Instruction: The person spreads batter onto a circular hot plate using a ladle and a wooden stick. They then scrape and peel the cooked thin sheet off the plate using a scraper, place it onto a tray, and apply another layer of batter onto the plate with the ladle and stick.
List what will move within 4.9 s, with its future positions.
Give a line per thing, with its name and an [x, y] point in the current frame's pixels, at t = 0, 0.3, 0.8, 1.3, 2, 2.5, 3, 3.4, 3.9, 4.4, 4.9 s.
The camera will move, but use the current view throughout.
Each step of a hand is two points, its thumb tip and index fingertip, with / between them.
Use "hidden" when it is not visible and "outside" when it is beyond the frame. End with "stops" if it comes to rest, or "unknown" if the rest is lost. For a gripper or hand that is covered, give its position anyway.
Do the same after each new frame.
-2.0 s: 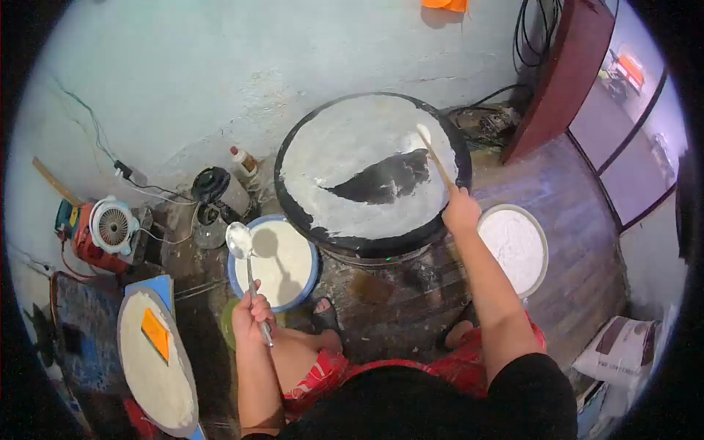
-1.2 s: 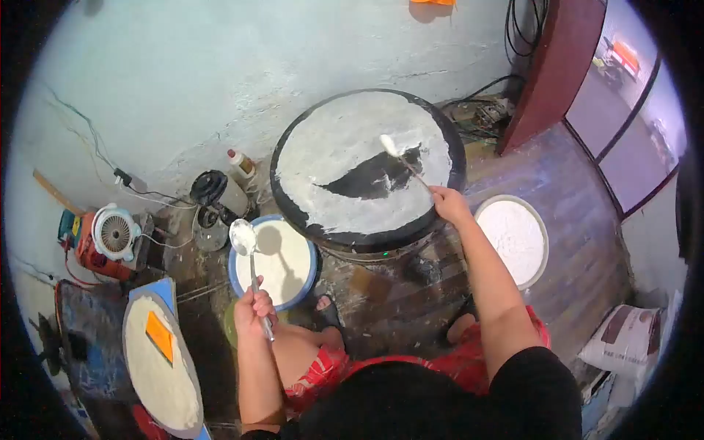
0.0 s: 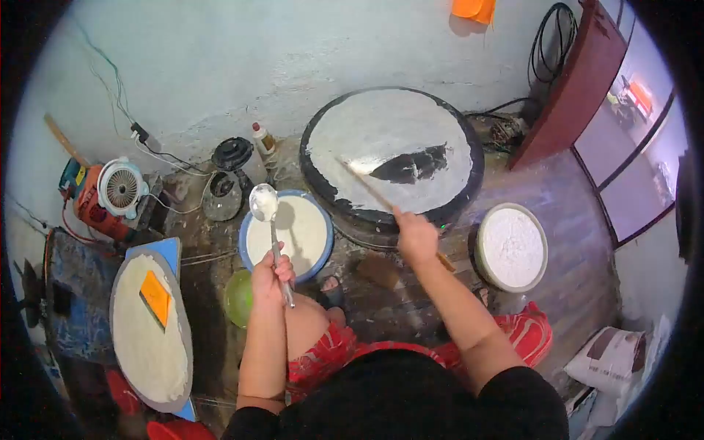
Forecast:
metal ladle: [273, 231] [271, 231] [273, 231] [277, 230] [281, 229] [287, 227] [289, 228] [286, 226] [317, 224] [357, 202] [321, 181]
wooden spreading stick: [387, 206] [420, 191] [418, 201] [432, 199] [472, 192] [454, 200] [462, 209] [445, 221] [415, 219] [393, 222] [354, 231]
left hand: [269, 250]/[280, 244] [268, 252]/[278, 244] [268, 251]/[279, 244] [270, 250]/[282, 243] [273, 249]/[287, 243] [277, 248]/[289, 242] [281, 249]/[292, 246] [278, 253]/[289, 247] [309, 251]/[319, 247] [358, 222]/[362, 224] [303, 206]/[325, 197]
right hand: [406, 227]/[399, 208] [429, 230]/[427, 209] [438, 231]/[438, 212] [452, 235]/[451, 215] [487, 211]/[483, 202] [475, 224]/[472, 215] [468, 235]/[466, 224] [447, 245]/[446, 234] [426, 245]/[426, 232] [404, 248]/[402, 232] [385, 257]/[380, 248]

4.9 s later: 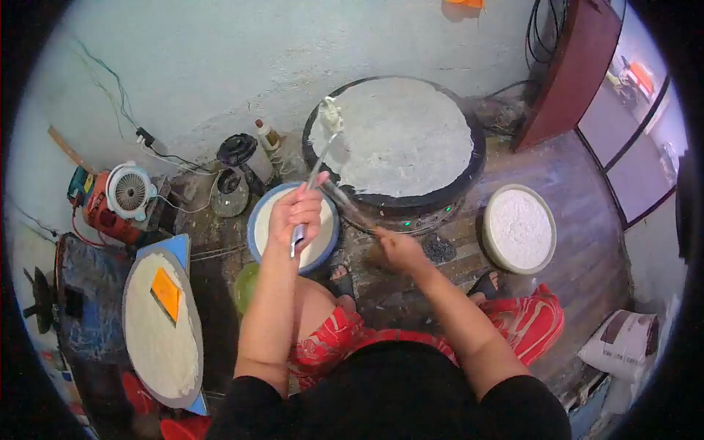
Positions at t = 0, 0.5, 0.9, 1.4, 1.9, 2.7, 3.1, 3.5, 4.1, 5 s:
metal ladle: [319, 163] [272, 241] [290, 251] [285, 244] stops
wooden spreading stick: [357, 214] [365, 238] [439, 204] [412, 173] [396, 144] [369, 145] [394, 150] [428, 142] [442, 139] [449, 152]
left hand: [302, 187]/[323, 177] [264, 249]/[273, 250] [266, 270]/[271, 270] [316, 158]/[320, 154] [347, 168]/[352, 166] [353, 166]/[360, 166] stops
right hand: [389, 239]/[384, 230] [387, 247]/[383, 235] [443, 239]/[452, 203] [427, 207]/[429, 190] [406, 160]/[405, 150] [397, 157]/[392, 152] [417, 167]/[410, 162] [439, 156]/[435, 150] [446, 158]/[444, 150] [457, 168]/[454, 162]

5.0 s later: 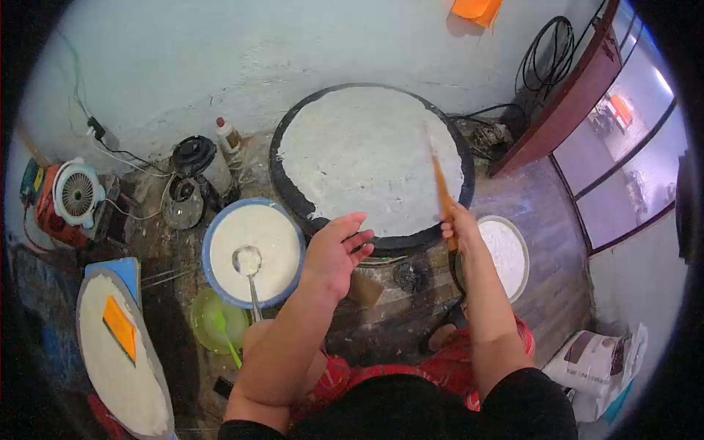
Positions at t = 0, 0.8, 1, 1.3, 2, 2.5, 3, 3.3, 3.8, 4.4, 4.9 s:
wooden spreading stick: [441, 187] [410, 192] [409, 193] [399, 188] [413, 188] [392, 159] [323, 208] [350, 206] [335, 203] [432, 230] [406, 228]
left hand: [353, 220]/[359, 217] [357, 221]/[363, 220] [355, 223]/[361, 221] [352, 223]/[359, 220] [353, 223]/[360, 222] [353, 220]/[362, 218] [359, 226]/[367, 220] [360, 229]/[365, 223] [360, 231]/[367, 224] [368, 240]/[375, 235] [369, 242]/[376, 236]
right hand: [449, 207]/[444, 198] [429, 221]/[422, 206] [435, 224]/[430, 211] [419, 214]/[413, 202] [419, 214]/[412, 204] [407, 183]/[405, 172] [378, 234]/[370, 227] [383, 243]/[376, 234] [371, 267]/[369, 256] [441, 275]/[437, 261] [427, 287]/[426, 262]

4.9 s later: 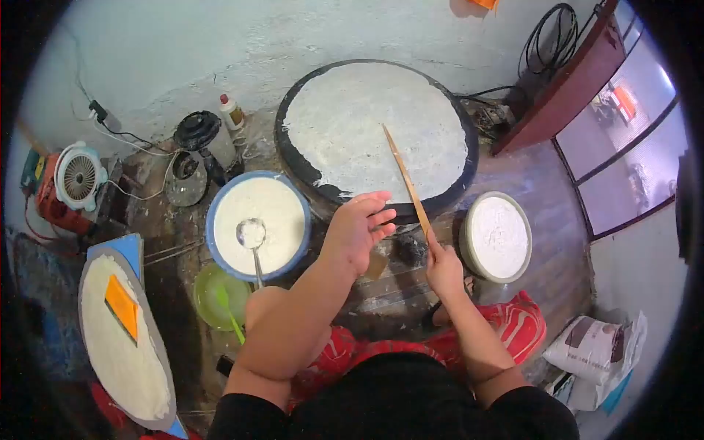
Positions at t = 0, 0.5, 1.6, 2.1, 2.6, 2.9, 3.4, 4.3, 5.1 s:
wooden spreading stick: [412, 195] [405, 206] [412, 220] [449, 205] [376, 215] [306, 225] [288, 232] [282, 222] [282, 222]
orange scraper: [122, 307] [122, 307] [122, 307] [122, 307] [122, 307] [122, 307] [122, 307] [115, 298] [392, 216]
left hand: [379, 200]/[384, 195] [379, 200]/[384, 196] [384, 201]/[390, 197] [383, 203]/[390, 200] [386, 208]/[391, 204] [392, 208]/[397, 201] [339, 180]/[348, 173] [125, 308]/[128, 310] [319, 290]/[316, 256]
right hand: [434, 255]/[433, 230] [433, 262]/[433, 244] [433, 288]/[435, 265] [459, 265]/[463, 238] [417, 284]/[412, 266] [337, 270]/[336, 246] [339, 293]/[342, 279] [379, 314]/[376, 306] [418, 228]/[424, 210]

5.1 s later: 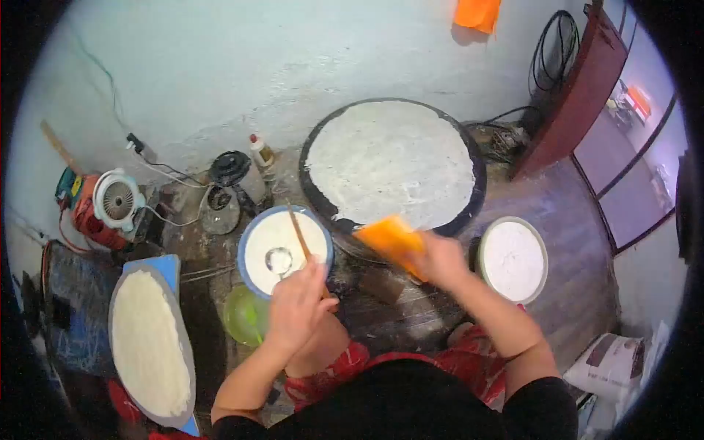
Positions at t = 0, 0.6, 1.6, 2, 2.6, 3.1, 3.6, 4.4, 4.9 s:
orange scraper: [393, 244] [485, 163] [398, 86] [434, 99] [300, 135] [365, 283] [396, 305] [409, 302] [406, 304]
thin round pancake sheet: [391, 164] [391, 164] [391, 164] [391, 164] [391, 164] [391, 164] [391, 167] [393, 147] [390, 165]
left hand: [323, 303]/[320, 275] [305, 300]/[291, 280] [305, 245]/[296, 236] [299, 248]/[292, 240] [298, 258]/[294, 252] [298, 305]/[287, 286] [370, 238]/[377, 215] [388, 191]/[393, 181] [385, 227]/[397, 214]
right hand: [415, 255]/[422, 238] [490, 159]/[500, 152] [410, 78]/[404, 69] [442, 90]/[438, 81] [310, 122]/[296, 122] [388, 274]/[379, 272] [418, 310]/[409, 301] [425, 307]/[423, 302] [426, 314]/[420, 303]

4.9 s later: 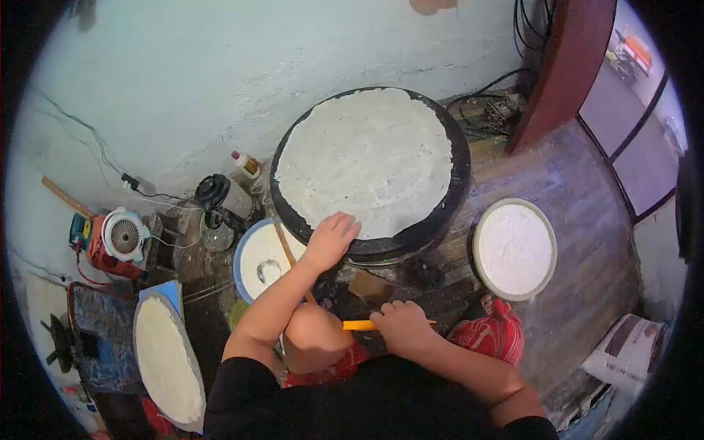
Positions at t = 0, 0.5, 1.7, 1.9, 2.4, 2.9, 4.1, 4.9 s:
orange scraper: [361, 324] [363, 325] [313, 231] [268, 207] [125, 335] [205, 362] [230, 321] [211, 332]
thin round pancake sheet: [364, 163] [364, 157] [224, 180] [223, 231] [113, 304] [172, 363] stops
left hand: [346, 239]/[356, 225] [334, 231]/[338, 222] [104, 195]/[105, 194] [96, 241]/[97, 238] [74, 377]/[67, 370] [189, 421]/[183, 415] [184, 417]/[182, 412] [179, 413]/[179, 413]
right hand: [389, 332]/[381, 321] [390, 331]/[385, 323] [306, 169]/[323, 106] [243, 147]/[238, 120] [97, 291]/[83, 292] [177, 331]/[160, 321] [214, 309]/[216, 311] [209, 319]/[214, 324]

